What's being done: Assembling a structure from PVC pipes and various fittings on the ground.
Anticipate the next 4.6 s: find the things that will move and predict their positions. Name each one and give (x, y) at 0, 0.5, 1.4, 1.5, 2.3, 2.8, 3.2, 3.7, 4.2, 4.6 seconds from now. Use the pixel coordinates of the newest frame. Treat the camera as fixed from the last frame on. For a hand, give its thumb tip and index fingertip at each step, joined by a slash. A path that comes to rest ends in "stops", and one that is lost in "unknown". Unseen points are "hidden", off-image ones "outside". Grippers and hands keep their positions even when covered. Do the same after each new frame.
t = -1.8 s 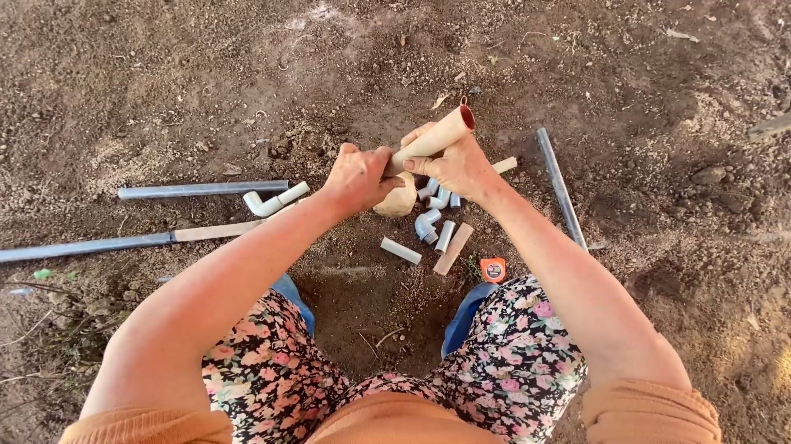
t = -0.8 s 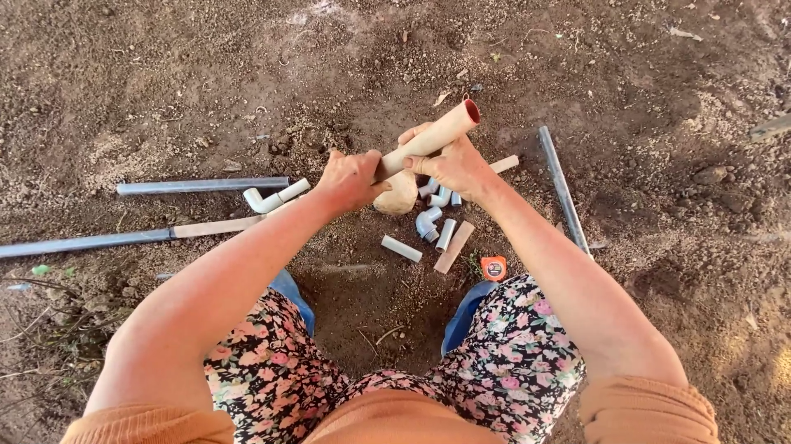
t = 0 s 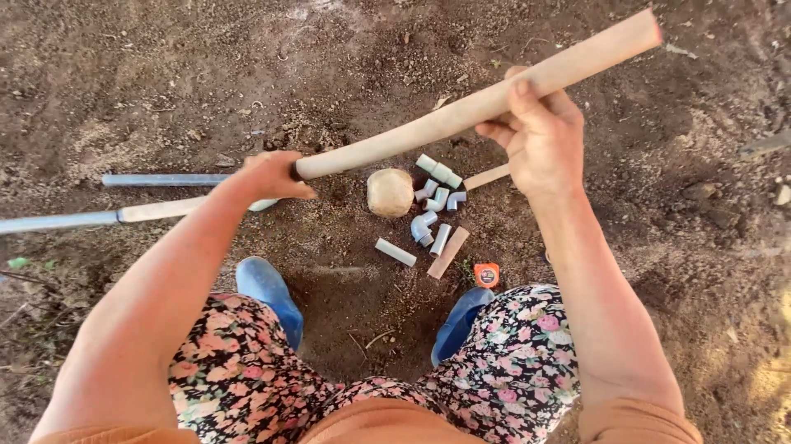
long beige and grey joined pipe: (299, 169) (316, 141) (284, 183) (290, 190) (318, 202) stops
grey pipe with white elbow: (557, 191) (557, 191) (557, 191) (557, 191) (557, 191) (557, 191) (557, 191) (543, 209) (498, 209) (468, 196)
small tape roll: hidden hidden (555, 239) (555, 239) (555, 239) (555, 239) (555, 239) (555, 239) (555, 239) (522, 256)
left hand: (314, 197)/(297, 182) (280, 160)/(273, 154) (264, 202)/(255, 187) (270, 215)/(264, 192) (238, 202)/(240, 157) (221, 258)/(231, 207) (206, 251)/(218, 200) (229, 253)/(239, 217) (241, 252)/(249, 218) (251, 248)/(253, 219)
right hand: (520, 83)/(508, 72) (538, 99)/(507, 128) (462, 178)/(463, 177) (457, 179)/(460, 161) (559, 178)/(550, 167) (508, 299)/(508, 297) (526, 294)/(543, 292) (514, 289)/(528, 284) (474, 267)/(476, 262) (493, 271)/(494, 268)

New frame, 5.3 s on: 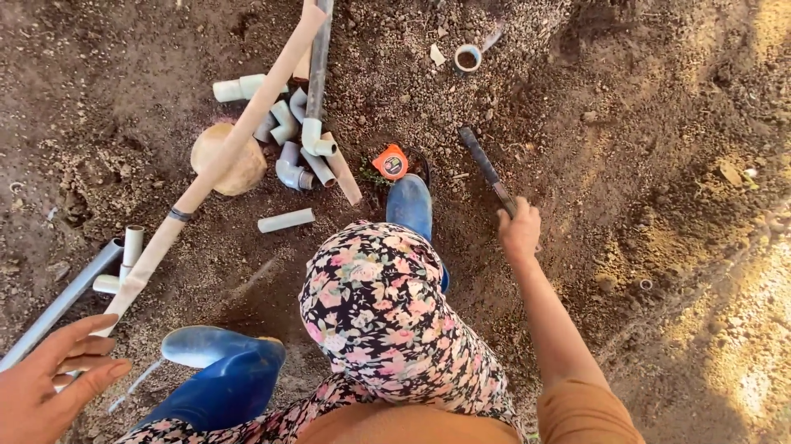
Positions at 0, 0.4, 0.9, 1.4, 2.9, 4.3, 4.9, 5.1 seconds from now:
saw knife with black handle: (503, 197) (509, 214) (433, 94) (340, 125) (379, 180) stops
orange tape measure: (391, 163) (391, 163) (391, 163) (379, 169) (435, 166) stops
grey threaded elbow fitting: (290, 169) (290, 169) (290, 169) (290, 169) (290, 169) (119, 231) outside outside
left hand: (116, 370)/(105, 321) (125, 369)/(107, 327) (121, 365)/(102, 318) (110, 373)/(94, 330) (91, 367)/(89, 324) outside (12, 297)/outside (16, 318)/outside
right hand: (501, 212)/(513, 198) (481, 168)/(480, 172) (465, 161)/(476, 126) (376, 181)/(397, 159) (311, 193)/(288, 162) (112, 199)/(96, 177) outside/(22, 203) (247, 209)/(242, 190)

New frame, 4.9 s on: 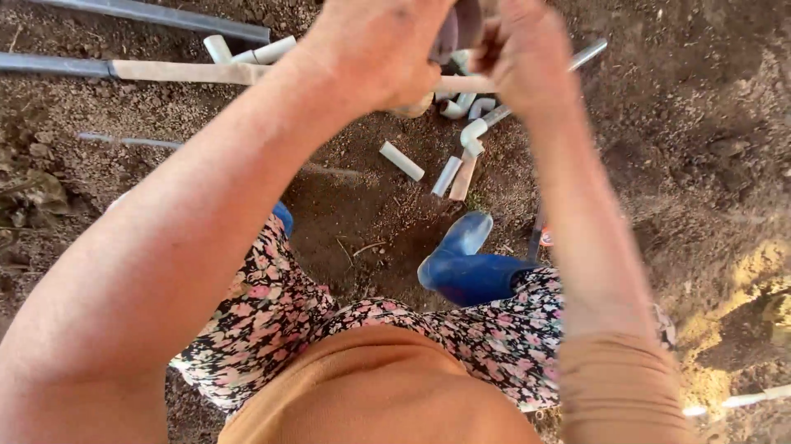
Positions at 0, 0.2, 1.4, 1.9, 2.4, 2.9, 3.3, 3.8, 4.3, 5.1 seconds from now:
grey threaded elbow fitting: (455, 27) (435, 43) (461, 23) (477, 65) (502, 105) (494, 110) (473, 136) (501, 116) (476, 145) (438, 136)
short beige pipe piece: (463, 176) (463, 176) outside outside (634, 44) (639, 41) (616, 12) (639, 3) outside (560, 16)
left hand: (424, 59)/outside (410, 71)/(431, 17) (488, 47)/outside (521, 59)/(501, 17) (553, 115)/(523, 79) (547, 123)/(509, 70) (544, 140)/(517, 91) (534, 138)/(516, 108) (558, 113)/(529, 91) (525, 101)/(503, 92)
right hand: (488, 8)/(473, 20) (413, 138)/(418, 123) (504, 41)/(504, 29) (535, 17)/(546, 0) outside/(596, 13) outside outside/(552, 1) outside/(557, 29) (535, 69)/(533, 33) (554, 23)/outside

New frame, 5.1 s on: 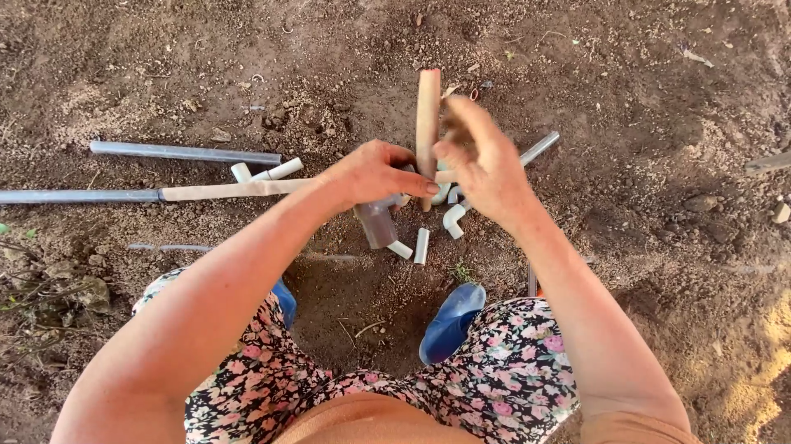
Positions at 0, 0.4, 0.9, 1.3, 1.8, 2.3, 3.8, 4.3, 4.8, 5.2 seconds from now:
grey threaded elbow fitting: (376, 218) (362, 222) (368, 203) (392, 201) (393, 211) (383, 216) (394, 185) (397, 181) (404, 170) (410, 167)
short beige pipe piece: (428, 136) (420, 155) (488, 118) (490, 119) (487, 115) (480, 130) (467, 146) (465, 137) (496, 128) (508, 132)
left hand: (434, 188)/(424, 184) (424, 193)/(420, 197) (410, 133)/(408, 157) (439, 187)/(430, 159) (440, 181)/(428, 167) (429, 188)/(420, 176) (425, 199)/(418, 183) (429, 196)/(421, 176) (443, 197)/(426, 139) (442, 188)/(423, 144)
right hand: (433, 139)/(441, 106) (411, 154)/(403, 129) (474, 116)/(469, 108) (473, 121)/(473, 107) (441, 147)/(444, 141) (464, 127)/(465, 111) (480, 112)/(474, 122) (457, 119)/(460, 123) (480, 125)/(470, 129) (469, 142)/(471, 135)

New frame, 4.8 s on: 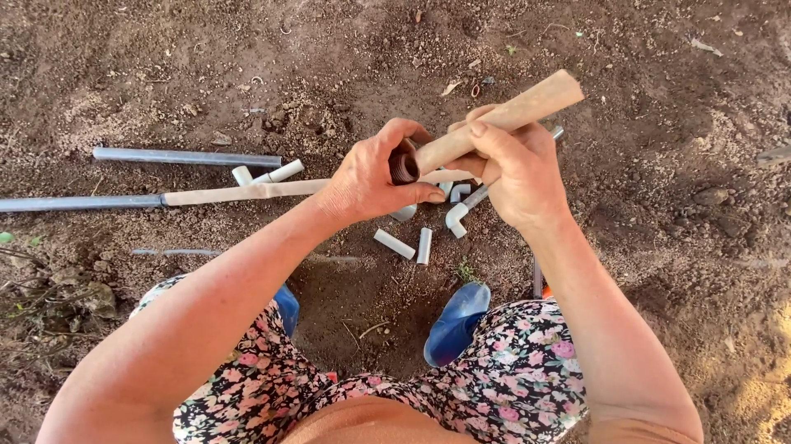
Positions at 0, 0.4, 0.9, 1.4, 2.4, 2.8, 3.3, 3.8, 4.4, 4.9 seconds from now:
grey threaded elbow fitting: (403, 168) (410, 165) (393, 160) (392, 156) (377, 160) (383, 162) (400, 169) (398, 170) (392, 173) (385, 195)
short beige pipe piece: (497, 122) (508, 126) (473, 223) (449, 230) (453, 252) stops
smooth grey elbow fitting: (460, 191) (460, 191) (460, 191) (460, 191) (460, 191) (462, 176) (467, 134) (432, 153) (427, 158) (416, 140)
left hand: (444, 195)/(426, 136) (442, 185)/(422, 140) (428, 179)/(405, 134) (428, 177)/(404, 132) (406, 183)/(394, 138) (408, 187)/(401, 139) (430, 196)/(419, 134) (435, 198)/(417, 145) (439, 191)/(417, 150) (427, 157)/(409, 125)
right hand: (478, 121)/(469, 125) (468, 138)/(470, 131) (471, 231)/(479, 232) (451, 233)/(452, 236) (459, 211)/(450, 204) (448, 201)/(454, 199) (484, 129)/(479, 105) (454, 165)/(443, 134) (454, 160)/(444, 142) (507, 128)/(472, 126)

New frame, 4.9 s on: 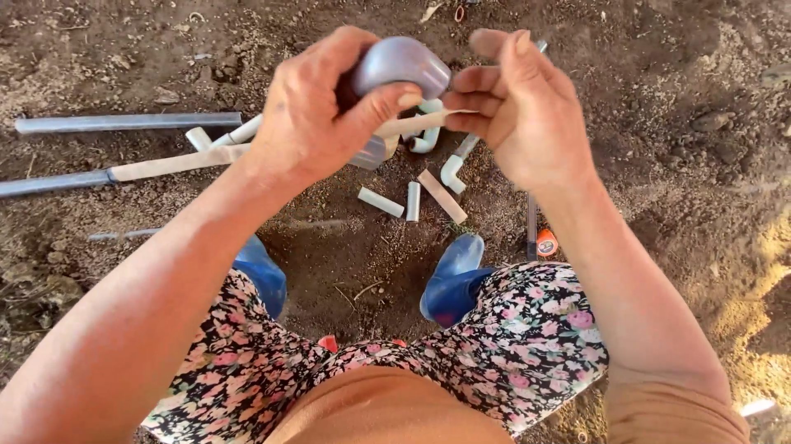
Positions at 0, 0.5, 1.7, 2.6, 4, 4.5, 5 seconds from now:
grey threaded elbow fitting: (366, 146) (342, 76) (318, 79) (316, 113) (312, 198) (298, 217) (293, 224)
smooth grey elbow fitting: (402, 67) (393, 47) (367, 62) (354, 97) hidden hidden hidden
white straight coupling fitting: (430, 83) (430, 83) (430, 83) (410, 46) (469, 173) (414, 176) (402, 184)
left hand: (418, 92)/(391, 44) (401, 80)/(373, 31) (372, 98)/(358, 54) (361, 117)/(341, 92) (351, 93)/(393, 93) (336, 140)/(387, 104) (343, 152)/(390, 137)
right hand: (524, 44)/(473, 41) (448, 171)/(448, 162) (407, 148)/(418, 151) (429, 72)/(432, 42) (493, 193)/(487, 132) (457, 193)/(434, 136) (448, 188)/(420, 144)

